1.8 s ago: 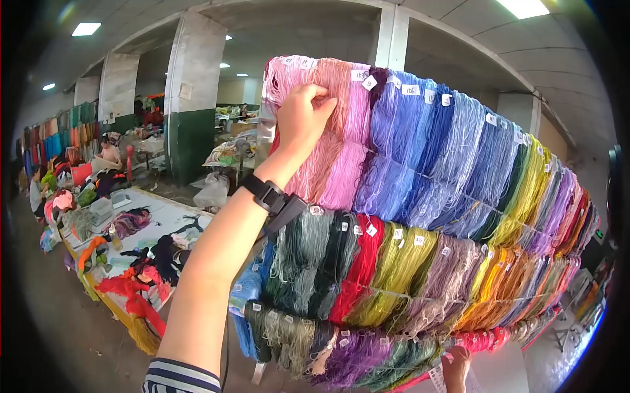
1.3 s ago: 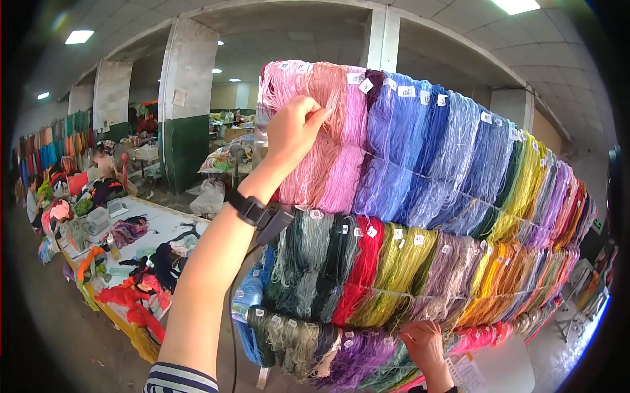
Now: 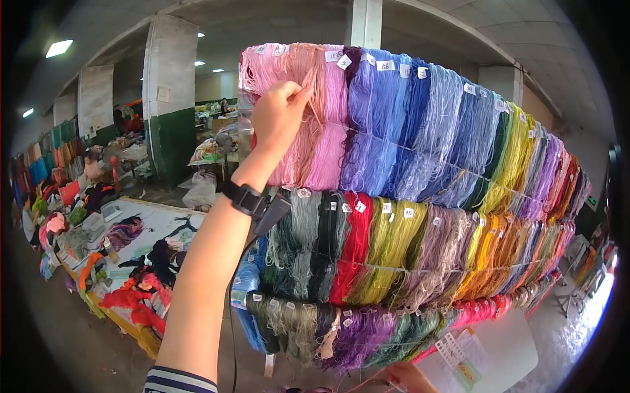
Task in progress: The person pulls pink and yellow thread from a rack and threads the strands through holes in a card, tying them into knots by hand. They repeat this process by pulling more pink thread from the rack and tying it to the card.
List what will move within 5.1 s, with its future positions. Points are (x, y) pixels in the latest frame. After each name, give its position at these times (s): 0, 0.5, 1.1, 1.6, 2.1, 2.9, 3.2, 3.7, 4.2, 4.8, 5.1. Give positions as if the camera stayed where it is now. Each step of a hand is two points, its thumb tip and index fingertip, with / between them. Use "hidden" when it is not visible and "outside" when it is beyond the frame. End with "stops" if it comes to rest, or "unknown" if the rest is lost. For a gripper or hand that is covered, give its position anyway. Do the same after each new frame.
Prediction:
pink thread strands: (372, 378) (364, 345) (342, 276) (376, 359) (389, 368) (359, 336) stops
left hand: (310, 92)/(301, 95) (303, 144)/(294, 151) (351, 318)/(349, 311) (329, 368)/(333, 361) (367, 358)/(363, 376) (360, 323)/(367, 325) (357, 320)/(366, 321) (364, 322)/(368, 323) (354, 305)/(373, 317) (357, 318)/(367, 323) (353, 312)/(366, 318)
right hand: (388, 370)/(383, 374) (361, 325)/(354, 332) (345, 281)/(337, 277) (387, 355)/(383, 362) (391, 351)/(383, 350) (372, 336)/(366, 331) (372, 335)/(366, 329) (374, 334)/(368, 330) (376, 329)/(367, 327) (369, 335)/(366, 329) (382, 326)/(373, 326)

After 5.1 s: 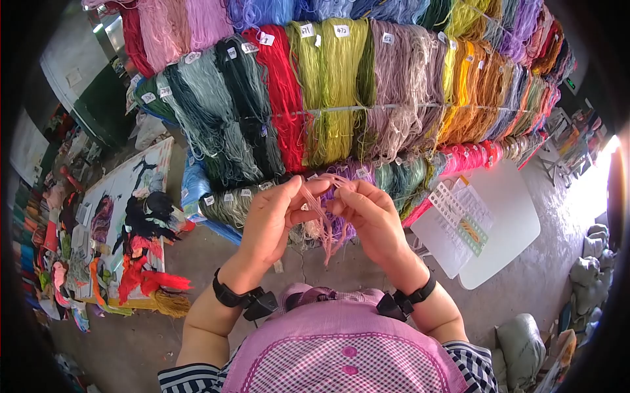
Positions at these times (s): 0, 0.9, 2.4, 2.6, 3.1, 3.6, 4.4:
pink thread strands: (323, 214) (323, 213) (255, 140) (265, 177) (282, 180) (297, 183) (186, 58)
left hand: (298, 179)/(322, 183) (297, 186)/(325, 189) (263, 124)/(265, 121) outside outside (160, 53)/(155, 70) (158, 60)/(168, 49)
right hand: (346, 190)/(334, 192) (328, 205)/(321, 200) (276, 17)/(253, 27) (336, 56)/(320, 77) (371, 238)/(370, 245) (297, 80)/(274, 93) outside/(144, 3)

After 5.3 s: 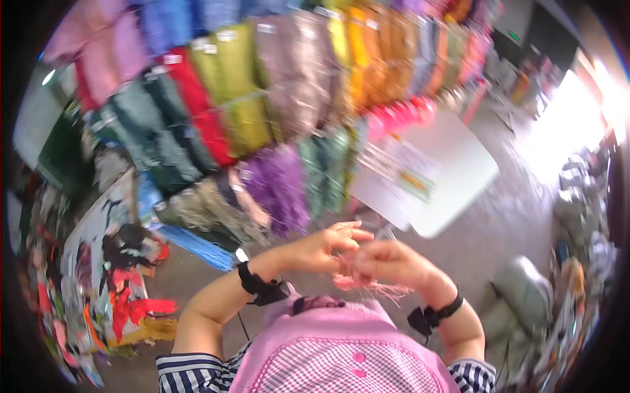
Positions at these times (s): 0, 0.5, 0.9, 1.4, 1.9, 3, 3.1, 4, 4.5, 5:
pink thread strands: (362, 277) (454, 203) (492, 156) (506, 136) (470, 159) (462, 169) (459, 170) (402, 152) (397, 153) (408, 161)
white and green card with holes: (396, 172) (396, 172) (394, 176) (414, 157) (428, 186) (433, 190) stops
left hand: (350, 274)/(363, 257) (404, 200)/(397, 206) (362, 158)/(351, 164) (389, 138)/(387, 141) (417, 157)/(417, 158) (413, 154)/(415, 157) (406, 154)/(409, 156) (376, 137)/(379, 140) (360, 143)/(358, 135) (402, 162)/(402, 160)
right hand: (363, 260)/(359, 275) (504, 204)/(504, 212) (554, 130)/(551, 131) (524, 108)/(521, 107) (428, 151)/(427, 151) (428, 162)/(429, 157) (428, 163)/(429, 157) (425, 159)/(423, 160) (419, 159)/(420, 161) (419, 168)/(421, 160)

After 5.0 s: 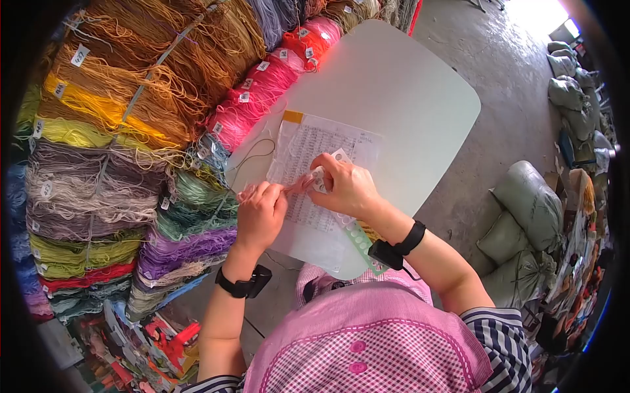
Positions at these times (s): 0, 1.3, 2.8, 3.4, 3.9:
pink thread strands: (293, 188) (302, 182) (295, 179) (293, 154) (272, 171)
white and green card with holes: (350, 216) (347, 217) (337, 156) (349, 188) (346, 185)
printed chart in a clear sleeve: (321, 189) (321, 189) (320, 191) (330, 171) (333, 172)
left hand: (283, 194)/(283, 188) (308, 177)/(307, 181) (300, 202)/(293, 151) (318, 180)/(287, 148) (251, 189)/(249, 182)
right hand: (315, 192)/(320, 170) (315, 186)/(318, 167) (317, 180)/(312, 159) (312, 148)/(313, 131) (313, 149)/(306, 133)

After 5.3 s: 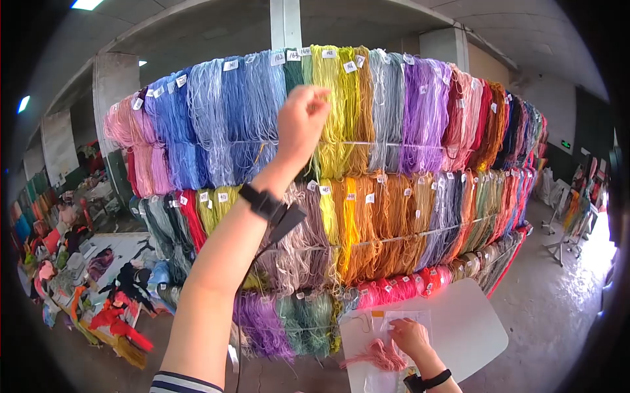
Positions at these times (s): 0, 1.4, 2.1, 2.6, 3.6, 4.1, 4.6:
yellow thread strands: hidden (308, 106) (341, 195) (332, 176) (339, 171) (363, 168) (362, 170)
left hand: (330, 104)/(328, 92) (307, 87)/(309, 94) (339, 252)/(339, 246) (322, 155)/(333, 158) (319, 149)/(331, 152) (325, 101)/(314, 88) (317, 123)/(324, 128)
right hand: (391, 333)/(392, 325) (365, 312)/(368, 309) (345, 170)/(337, 173) (342, 168)/(333, 171) (353, 170)/(346, 169) (364, 172)/(356, 177) (370, 172)/(358, 179)

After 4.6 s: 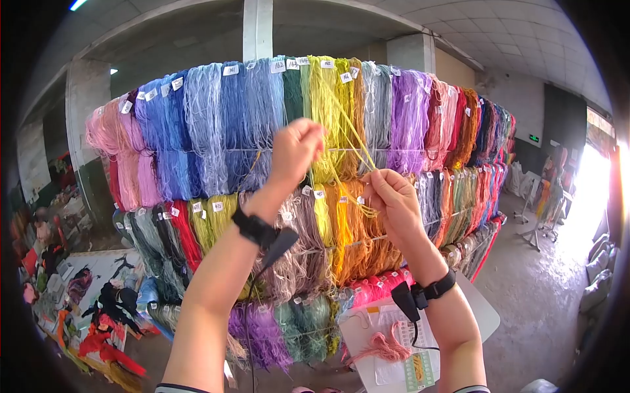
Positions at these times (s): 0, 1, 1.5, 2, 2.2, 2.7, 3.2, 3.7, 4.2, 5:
yellow thread strands: (366, 172) (466, 328) (461, 321) (381, 245) (364, 235) (355, 218) (405, 249) (495, 352) (509, 330) (507, 313)
left hand: (321, 130)/(326, 135) (323, 94)/(311, 88) (311, 102)/(308, 110) (338, 196)/(332, 196) (345, 217)/(338, 214) (332, 152)/(341, 154) (327, 138)/(316, 141) (379, 251)/(382, 248) (399, 349)/(403, 346) (399, 364)/(407, 351)
right hand: (375, 174)/(365, 180) (505, 304)/(503, 309) (481, 249)/(474, 241) (379, 176)/(369, 179) (346, 163)/(339, 165) (346, 163)/(336, 163) (433, 218)/(429, 222) (548, 335)/(550, 339) (539, 296)/(535, 300) (527, 264)/(524, 267)

